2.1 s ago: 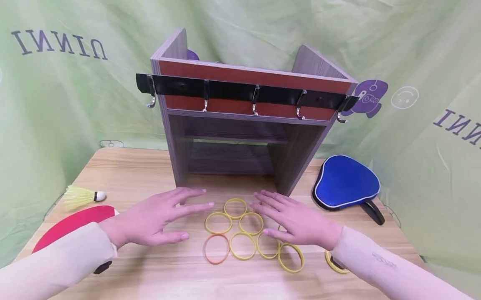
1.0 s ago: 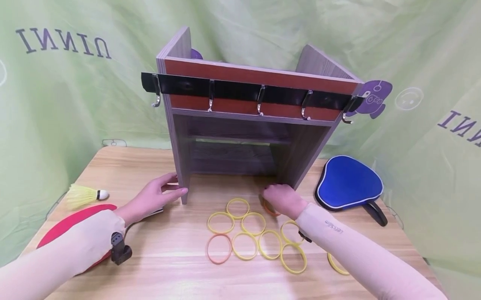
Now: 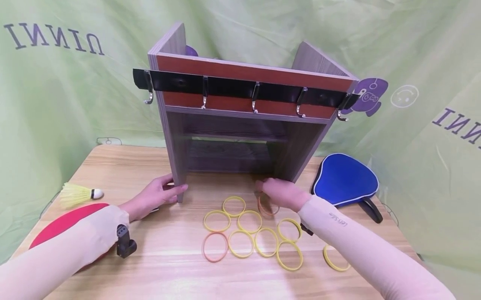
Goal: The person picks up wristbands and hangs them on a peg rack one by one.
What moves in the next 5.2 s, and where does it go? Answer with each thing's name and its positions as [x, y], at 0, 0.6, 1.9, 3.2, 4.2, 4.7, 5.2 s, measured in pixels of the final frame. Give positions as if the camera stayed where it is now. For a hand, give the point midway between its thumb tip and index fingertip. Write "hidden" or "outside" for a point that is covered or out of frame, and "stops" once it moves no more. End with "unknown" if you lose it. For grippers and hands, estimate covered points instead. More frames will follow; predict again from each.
orange wristband: [268, 205] [242, 204] [165, 133] [150, 118] stops
right hand: [265, 195] [248, 195] [185, 141] [174, 137] [235, 187] [241, 202] [241, 198]

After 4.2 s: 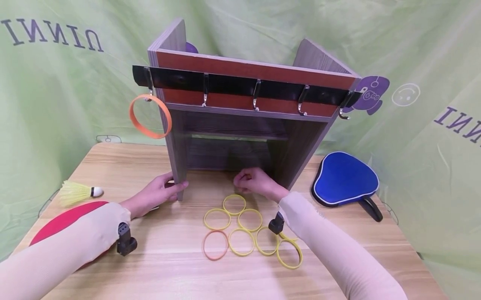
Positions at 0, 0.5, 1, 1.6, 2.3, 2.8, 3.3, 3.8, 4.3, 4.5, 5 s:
yellow wristband: [234, 204] [234, 204] [235, 203] [233, 199] [221, 188] [205, 170] [201, 144] [202, 119] [204, 120] [203, 121] [200, 120]
right hand: [235, 186] [241, 200] [242, 197] [241, 195] [234, 186] [221, 170] [221, 145] [222, 131] [221, 133] [220, 134] [221, 139]

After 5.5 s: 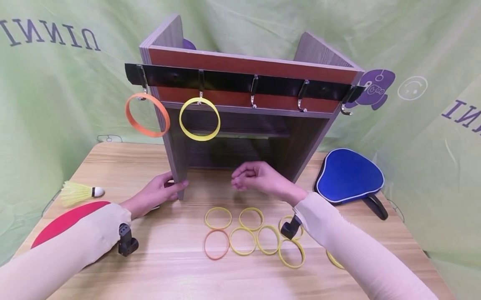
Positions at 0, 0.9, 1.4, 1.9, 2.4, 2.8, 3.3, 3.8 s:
yellow wristband: [251, 219] [251, 219] [254, 215] [254, 212] [246, 190] [243, 164] [251, 132] [251, 117]
right hand: [235, 181] [256, 211] [260, 207] [261, 207] [257, 187] [257, 164] [266, 138] [266, 127]

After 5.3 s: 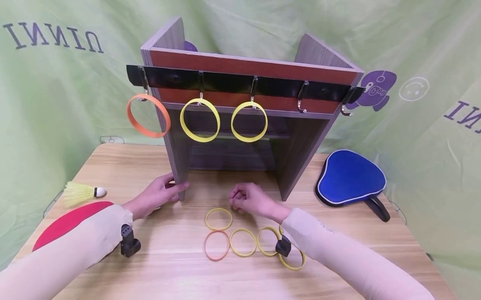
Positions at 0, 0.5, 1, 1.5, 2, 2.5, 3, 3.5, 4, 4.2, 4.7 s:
yellow wristband: [219, 219] [219, 219] [224, 218] [232, 208] [240, 198] [258, 179] [298, 131] [295, 124] stops
right hand: [230, 204] [227, 215] [232, 211] [242, 205] [252, 198] [273, 184] [311, 143] [306, 137] [289, 148] [269, 164] [228, 206]

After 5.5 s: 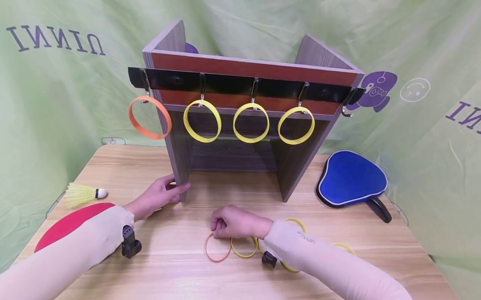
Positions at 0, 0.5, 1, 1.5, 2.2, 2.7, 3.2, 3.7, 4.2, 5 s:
orange wristband: [218, 247] [217, 243] [214, 233] [235, 217] [281, 186] [326, 145] [346, 121] [344, 125] [342, 127] [335, 127]
right hand: [214, 236] [214, 231] [221, 224] [245, 214] [297, 186] [343, 151] [361, 130] [357, 132] [355, 136] [300, 179]

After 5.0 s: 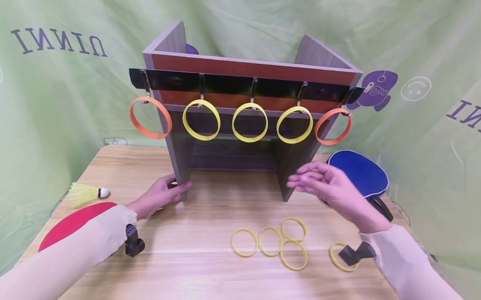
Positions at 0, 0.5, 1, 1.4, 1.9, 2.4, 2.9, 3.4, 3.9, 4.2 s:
yellow wristband: [244, 242] [244, 242] [244, 243] [244, 243] [236, 239] [214, 224] [180, 182] [145, 140] [146, 113] [147, 116]
right hand: [300, 179] [252, 217] [242, 233] [243, 232] [239, 230] [225, 219] [196, 183] [166, 147] [164, 126] [162, 129]

